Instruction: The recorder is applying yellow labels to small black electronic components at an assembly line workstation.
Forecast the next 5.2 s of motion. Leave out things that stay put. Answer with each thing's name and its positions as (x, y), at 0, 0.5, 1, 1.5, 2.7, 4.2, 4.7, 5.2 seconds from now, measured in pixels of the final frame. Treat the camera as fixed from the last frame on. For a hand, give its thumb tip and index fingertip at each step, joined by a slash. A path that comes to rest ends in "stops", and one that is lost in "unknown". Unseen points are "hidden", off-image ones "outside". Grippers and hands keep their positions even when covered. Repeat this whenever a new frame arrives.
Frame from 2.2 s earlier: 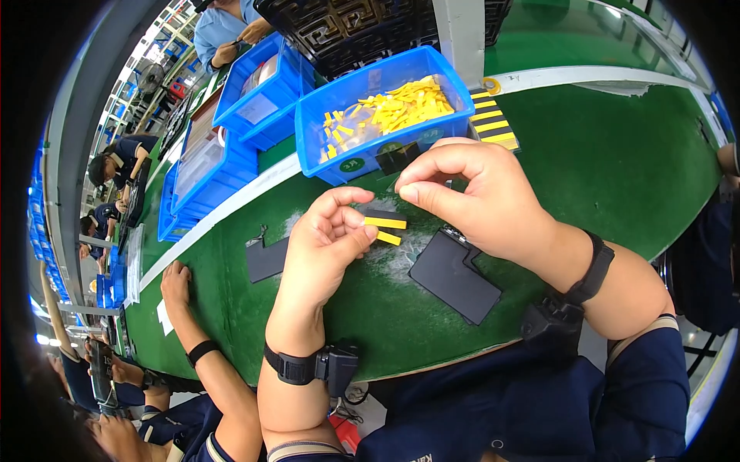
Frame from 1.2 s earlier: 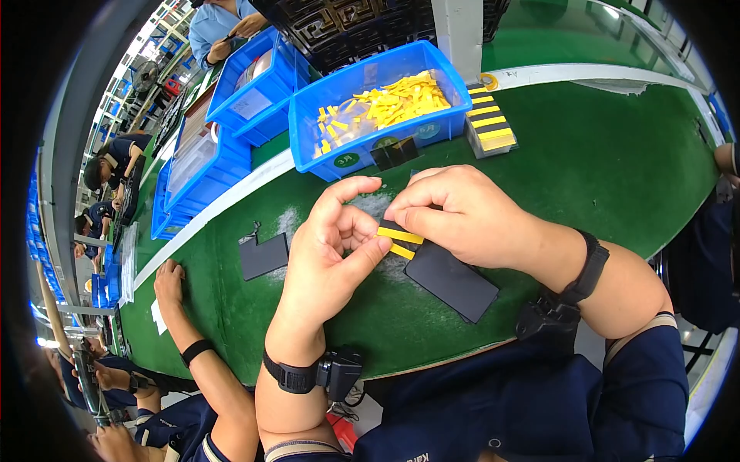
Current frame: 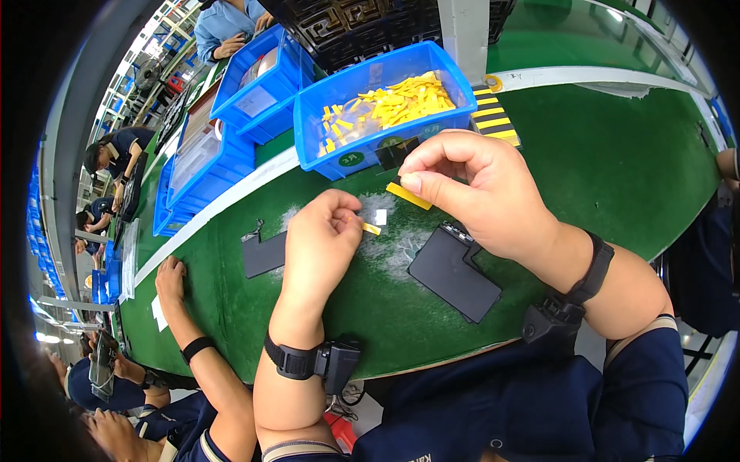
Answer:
flat black battery pack: (454, 274) (472, 278) (446, 254) (431, 247) (429, 252) (427, 248) (402, 242) (388, 241)
black label with yellow strip: (409, 196) (400, 189) (408, 191) (414, 204) (408, 202) (400, 197) (388, 199) (389, 186)
left hand: (357, 221)/(355, 208) (472, 306)/(439, 243) (447, 271)/(425, 209) (399, 221)/(393, 194) (400, 225)/(396, 197) (401, 227)/(395, 194) (394, 217)/(384, 190) (390, 210)/(378, 181)
right hand: (410, 184)/(407, 180) (416, 186)/(410, 177) (418, 182)/(414, 169) (417, 189)/(414, 175) (415, 199)/(411, 185) (413, 194)/(411, 180) (425, 203)/(424, 196) (418, 216)/(415, 209)

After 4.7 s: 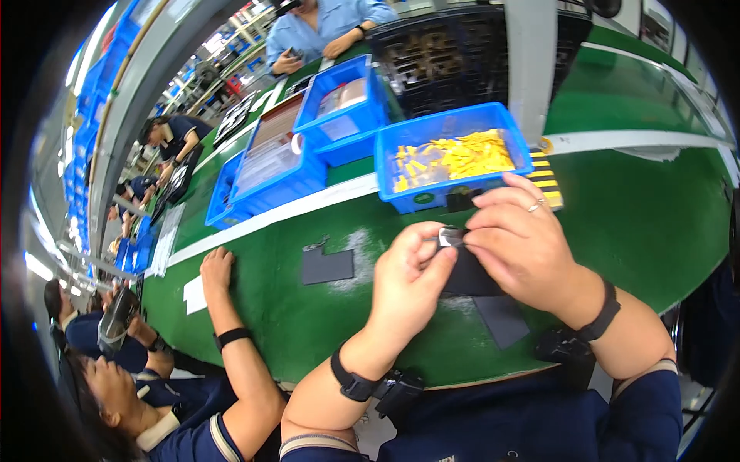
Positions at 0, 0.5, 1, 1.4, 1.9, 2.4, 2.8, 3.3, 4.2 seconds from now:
flat black battery pack: (467, 270) (460, 267) (470, 256) (460, 250) (471, 261) stops
black label with yellow strip: (451, 237) (455, 227) (452, 233) (441, 224) (452, 241) (450, 229) (452, 229) (452, 228) (454, 235)
left hand: (452, 253)/(447, 229) (452, 246)/(445, 221) (448, 253)/(432, 215) (436, 244)/(420, 216) (453, 260)/(438, 217) (444, 249)/(441, 221) (447, 250)/(443, 223) (446, 249)/(443, 222) (453, 254)/(442, 230)
right hand: (481, 245)/(483, 238) (475, 254)/(475, 248) (478, 249)/(483, 245) (478, 247)/(481, 244) (474, 252)/(477, 248) (483, 228)/(486, 222) (485, 225)/(487, 220) (486, 224)/(490, 219) (480, 240)/(489, 236)

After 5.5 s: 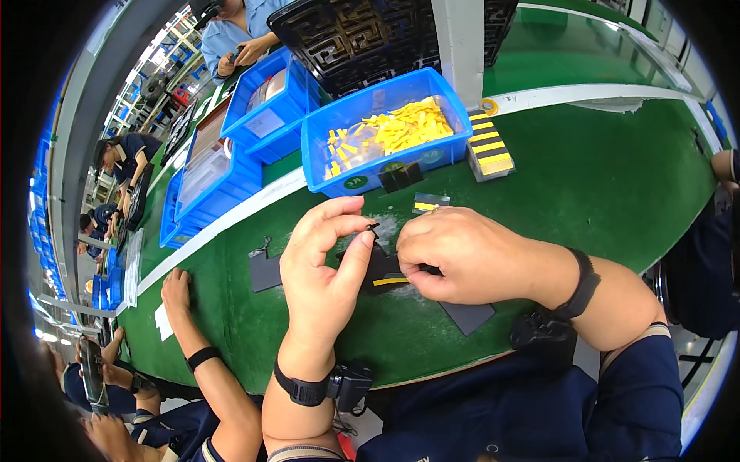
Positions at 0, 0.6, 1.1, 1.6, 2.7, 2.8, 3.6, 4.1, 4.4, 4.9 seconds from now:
flat black battery pack: (383, 266) (387, 268) (300, 243) (279, 268) stops
flat black battery pack: (468, 315) (468, 315) (468, 315) (468, 315) (468, 315) (468, 315) (468, 315) (467, 294) (435, 292) (422, 263)
black label with yellow strip: (391, 281) (389, 283) (384, 222) (380, 254) hidden hidden (367, 248) (367, 248) (367, 248) hidden
black label with yellow strip: (430, 204) (430, 204) (430, 204) hidden (423, 222) (422, 222) (403, 207) (401, 193) (411, 187) (401, 222)
left hand: (364, 237)/(364, 224) (365, 235)/(368, 232) (275, 230)/(266, 205) (373, 259)/(370, 224) (386, 243)/(381, 223) (386, 243)/(381, 222) (349, 243)/(347, 229) (470, 324)/(448, 241) (425, 269)/(417, 246) (392, 238)/(389, 214)
right hand: (418, 273)/(423, 270) (417, 274)/(422, 272) (415, 224)/(420, 221) (407, 249)/(411, 243) (440, 208)/(442, 203) (440, 207)/(442, 202) (412, 201)/(410, 194) (422, 191)/(412, 184) (424, 180)/(415, 168) (415, 214)/(408, 202)

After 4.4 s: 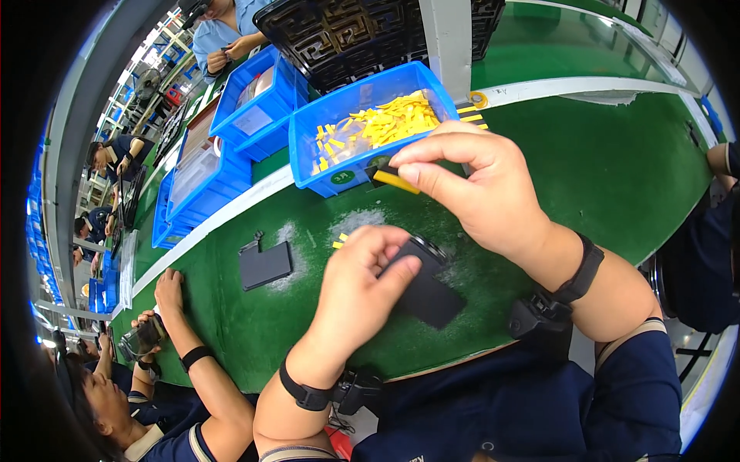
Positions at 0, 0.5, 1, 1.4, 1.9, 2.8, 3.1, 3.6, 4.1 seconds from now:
flat black battery pack: (423, 286) (410, 257) (409, 260) (404, 251) (405, 250) (398, 245) (399, 240) (398, 243) (383, 242)
black label with yellow strip: (397, 180) (386, 216) (382, 216) (377, 214) (378, 213) (369, 212) (368, 207) (369, 210) (366, 226)
left hand: (414, 263)/(406, 241) (379, 233)/(377, 209) (384, 236)/(381, 212) (378, 235)/(371, 211) (375, 233)/(367, 208) (376, 231)/(365, 198) (368, 232)/(358, 203) (374, 233)/(366, 206) (366, 228)/(353, 206)
right hand: (410, 174)/(400, 161) (401, 208)/(395, 196) (399, 210)/(393, 194) (405, 215)/(404, 203) (405, 210)/(408, 205) (402, 212)/(403, 206) (406, 197)/(410, 192) (399, 209)/(402, 202) (404, 235)/(411, 233)

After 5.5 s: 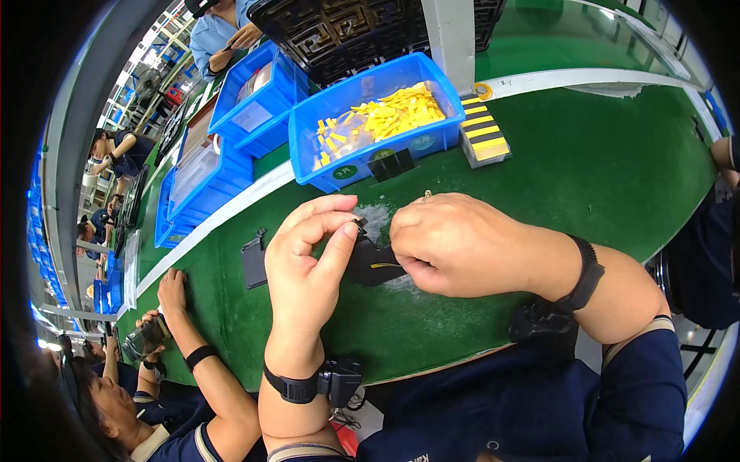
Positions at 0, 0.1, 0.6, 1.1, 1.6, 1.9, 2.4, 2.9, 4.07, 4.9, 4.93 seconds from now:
flat black battery pack: (373, 259) (373, 258) (371, 254) (257, 253) (263, 263) (263, 263) (263, 263) (263, 263) hidden hidden hidden
black label with yellow strip: (386, 266) (386, 265) (378, 255) (375, 223) (381, 249) (374, 244) hidden hidden hidden hidden hidden
left hand: (349, 227)/(353, 220) (349, 226)/(354, 221) (357, 218)/(354, 199) (235, 236)/(231, 217) (374, 246)/(371, 213) (369, 243)/(371, 225) (358, 221)/(351, 190) (372, 226)/(362, 179) (362, 240)/(355, 212) (362, 251)/(379, 233) (367, 257)/(385, 237)
right hand: (416, 262)/(422, 258) (415, 261)/(421, 257) (408, 254)/(414, 252) (405, 223)/(411, 218) (399, 247)/(404, 242) (403, 230)/(407, 225) (428, 197)/(426, 186) (422, 200)/(423, 187) (374, 228)/(382, 221) (380, 350)/(379, 333) (379, 350)/(378, 334)

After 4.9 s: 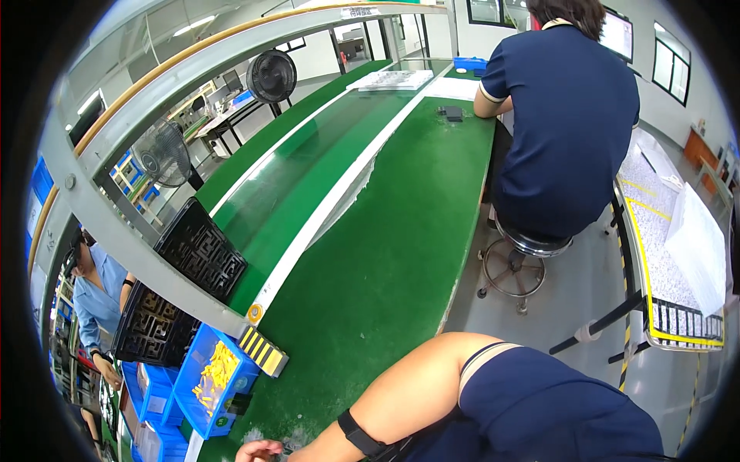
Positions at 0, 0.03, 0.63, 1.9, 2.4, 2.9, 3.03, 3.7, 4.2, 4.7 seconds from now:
left hand: (258, 459)/(263, 444) (261, 461)/(267, 445) (284, 457)/(296, 447) outside/(310, 458) unknown

